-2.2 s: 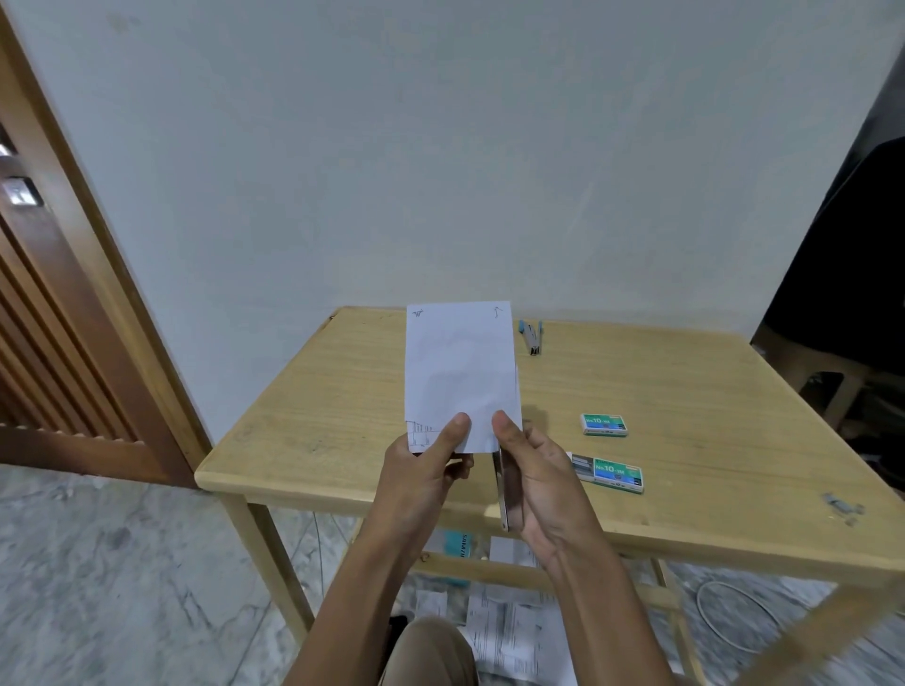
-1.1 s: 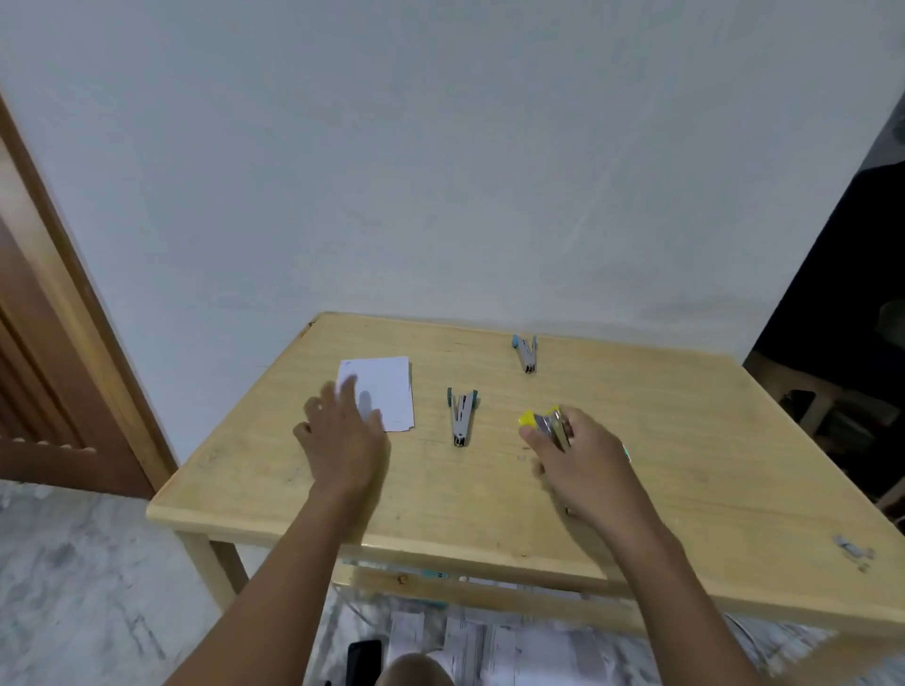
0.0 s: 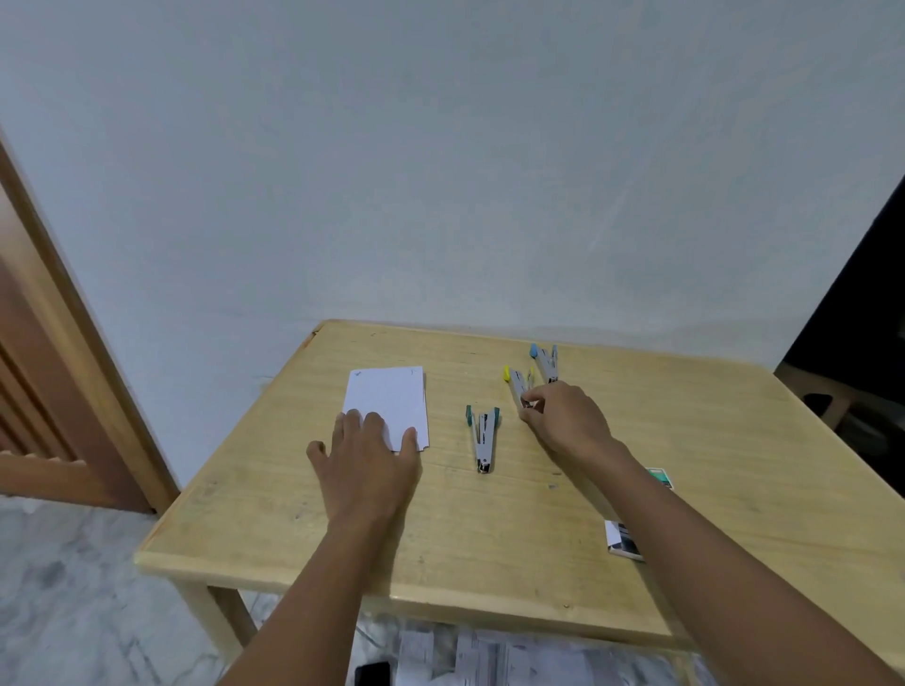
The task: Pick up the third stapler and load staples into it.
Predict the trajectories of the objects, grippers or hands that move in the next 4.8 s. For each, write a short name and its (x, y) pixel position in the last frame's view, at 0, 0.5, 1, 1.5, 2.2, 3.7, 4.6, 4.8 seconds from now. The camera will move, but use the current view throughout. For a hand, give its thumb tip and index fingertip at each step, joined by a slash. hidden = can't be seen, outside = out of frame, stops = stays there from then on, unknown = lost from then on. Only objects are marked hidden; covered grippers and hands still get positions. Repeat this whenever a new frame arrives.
yellow-tipped metal stapler: (519, 388) (515, 362) stops
green-tipped metal stapler: (484, 438) (484, 438) (481, 437) (475, 430) (516, 490) (635, 662) (486, 569) (486, 571)
left hand: (406, 428)/(390, 442) (405, 427)/(388, 436) (405, 426)/(385, 426) (405, 425)/(389, 418) (446, 434)/(445, 433) (520, 579)/(520, 564) (450, 470)/(493, 503) (480, 480)/(504, 508)
right hand: (524, 406)/(523, 401) (520, 385)/(529, 357) (491, 414)/(501, 439) (477, 417)/(489, 421) (511, 460)/(514, 439) (716, 571)/(681, 559) (552, 656)/(555, 630) (544, 533)/(529, 512)

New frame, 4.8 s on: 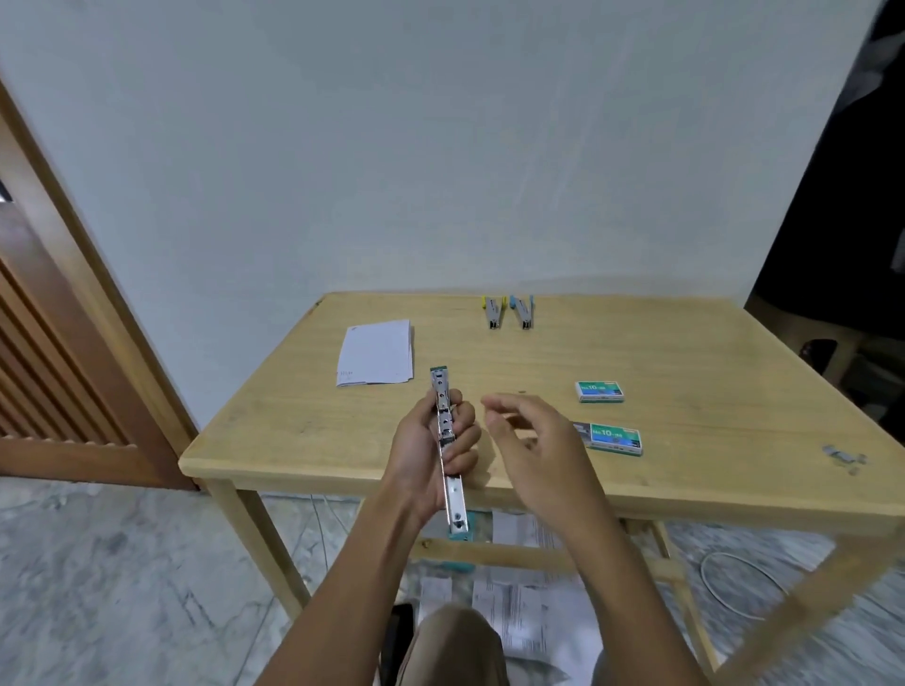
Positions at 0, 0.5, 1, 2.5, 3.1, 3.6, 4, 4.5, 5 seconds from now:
green-tipped metal stapler: (448, 450) (453, 449) (459, 452) (463, 451) (467, 451) (466, 450) (480, 432) (464, 419) (463, 427)
left hand: (445, 387)/(462, 403) (451, 388)/(479, 409) (459, 388)/(481, 424) (472, 385)/(485, 425) (475, 383)/(502, 409) (468, 383)/(492, 410) (502, 373)/(511, 411) (497, 353)/(508, 388) (472, 369)/(493, 380)
right hand: (487, 410)/(476, 397) (453, 388)/(446, 365) (466, 409)/(462, 399) (488, 406)/(479, 397) (486, 379)/(467, 391) (481, 401)/(460, 423) (535, 390)/(497, 377) (550, 400)/(534, 389) (528, 372)/(515, 389)

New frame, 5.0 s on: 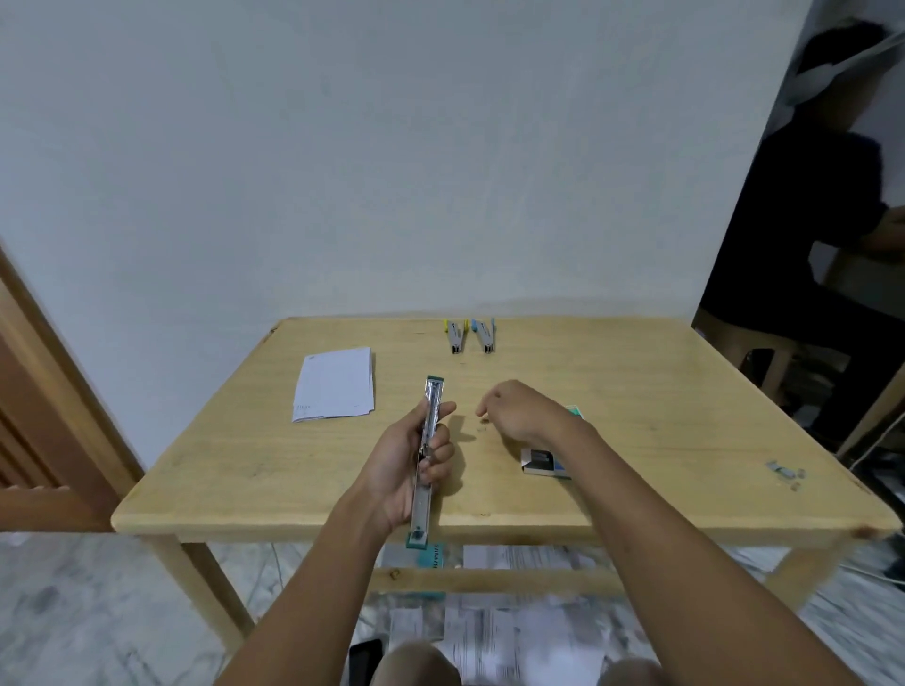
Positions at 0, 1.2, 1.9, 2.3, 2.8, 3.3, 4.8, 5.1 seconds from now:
strip of staples: hidden hidden hidden hidden hidden hidden (542, 451) (544, 425)
right hand: (490, 400)/(478, 417) (533, 446)/(529, 448) (537, 451)/(540, 457) (543, 445)/(531, 445) (546, 441)/(534, 438) (542, 452)/(524, 453) (546, 448)/(534, 446) (549, 427)/(538, 420)

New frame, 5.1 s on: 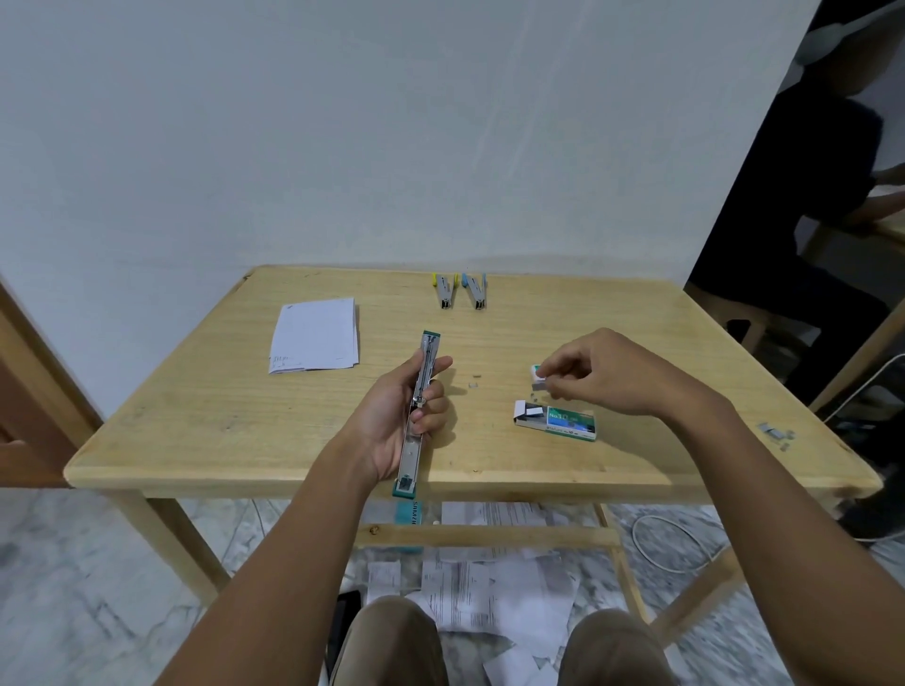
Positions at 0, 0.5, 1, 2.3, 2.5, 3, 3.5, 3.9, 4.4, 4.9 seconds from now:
green-tipped metal stapler: (417, 413) (422, 415) (428, 417) (428, 417) (425, 417) (425, 418) (424, 421) (427, 418) (434, 389) (454, 380)
strip of staples: (540, 382) (452, 363) (442, 354) hidden hidden hidden hidden hidden hidden hidden
left hand: (429, 353)/(452, 365) (436, 355)/(457, 368) (444, 362)/(458, 373) (442, 368)/(456, 376) (441, 369)/(461, 376) (437, 370)/(453, 381) (439, 369)/(446, 392) (430, 374)/(444, 377) (429, 368)/(449, 373) (454, 371)/(490, 380)
right hand: (546, 384)/(535, 377) (468, 356)/(458, 331) (448, 359)/(426, 330) (461, 376)/(435, 365) (458, 362)/(440, 342) (433, 395)/(433, 389) (433, 366)/(432, 365) (431, 414)/(431, 402) (468, 409)/(462, 391) (465, 329)/(446, 364)

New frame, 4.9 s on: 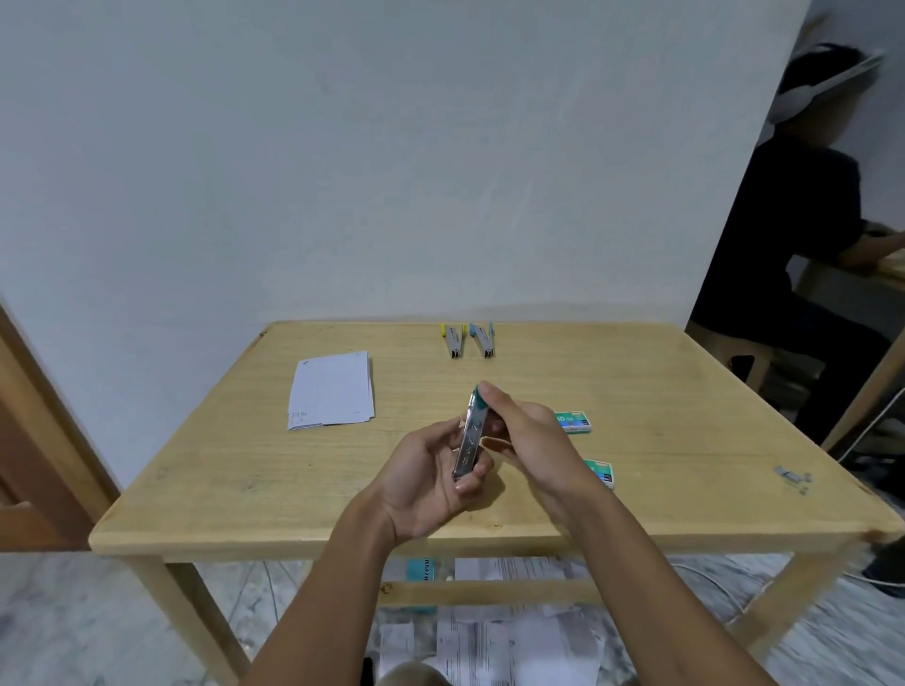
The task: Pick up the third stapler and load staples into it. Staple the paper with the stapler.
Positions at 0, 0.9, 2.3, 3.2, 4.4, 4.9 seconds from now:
white paper sheets: (331, 390) (331, 390) (384, 365) (401, 365) (439, 364) (435, 366)
green-tipped metal stapler: (471, 433) (478, 431) (484, 397) (485, 430) (489, 461) (483, 463)
left hand: (470, 424)/(506, 432) (473, 424)/(499, 433) (356, 373)/(371, 373) (391, 374)/(408, 375) (445, 397)/(456, 417) (442, 401)/(453, 414)
right hand: (481, 383)/(463, 417) (497, 389)/(464, 410) (437, 344)/(434, 356) (435, 399)/(445, 402) (466, 431)/(471, 416) (466, 398)/(450, 406)

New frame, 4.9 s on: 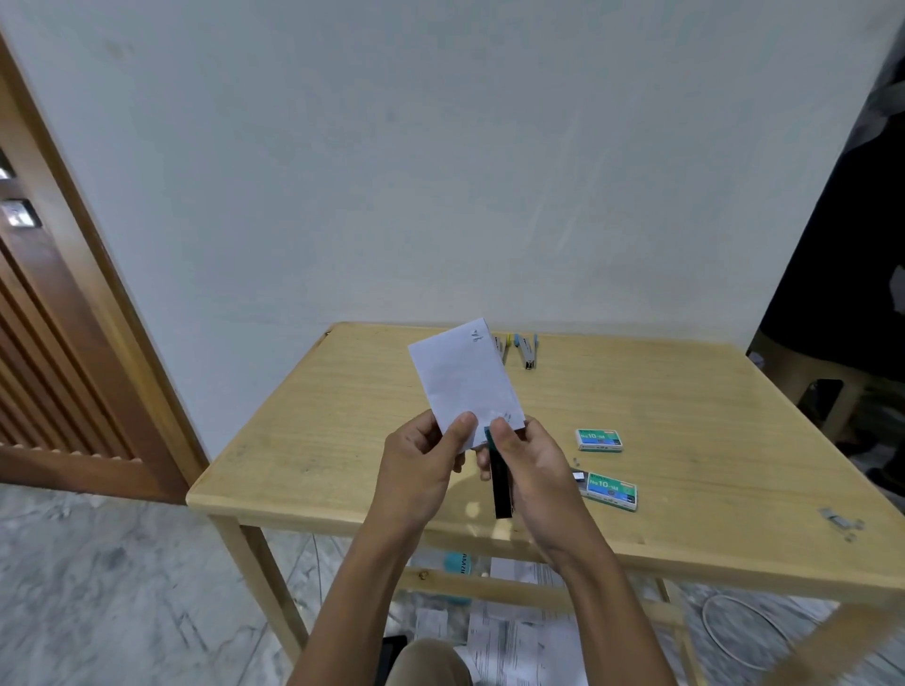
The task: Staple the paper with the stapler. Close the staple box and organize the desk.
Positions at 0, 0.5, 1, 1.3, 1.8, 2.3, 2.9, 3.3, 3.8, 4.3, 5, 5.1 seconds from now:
white paper sheets: (465, 382) (469, 385) (480, 379) (475, 384) (417, 378) (399, 387) (397, 384) (398, 384) (398, 350) (396, 340) stops
green-tipped metal stapler: (499, 474) (511, 476) (513, 479) (507, 482) (507, 478) (492, 390) (461, 356) (464, 345) stops
left hand: (469, 414)/(479, 427) (467, 413)/(477, 430) (509, 447)/(509, 441) (505, 447)/(505, 442) (414, 403)/(419, 426) (384, 404)/(391, 406) (410, 399)/(394, 414) (415, 402)/(394, 416) (409, 362)/(391, 365) (412, 355)/(380, 345) (543, 456)/(531, 446) (563, 461)/(553, 454)
right hand: (486, 415)/(476, 419) (492, 426)/(483, 418) (503, 413)/(485, 417) (495, 410)/(479, 421) (509, 418)/(487, 455) (478, 385)/(500, 365) (475, 373)/(478, 372) (470, 362)/(476, 378) (469, 358)/(473, 354) (467, 358)/(476, 346) (609, 486)/(614, 456) (613, 503)/(620, 469)

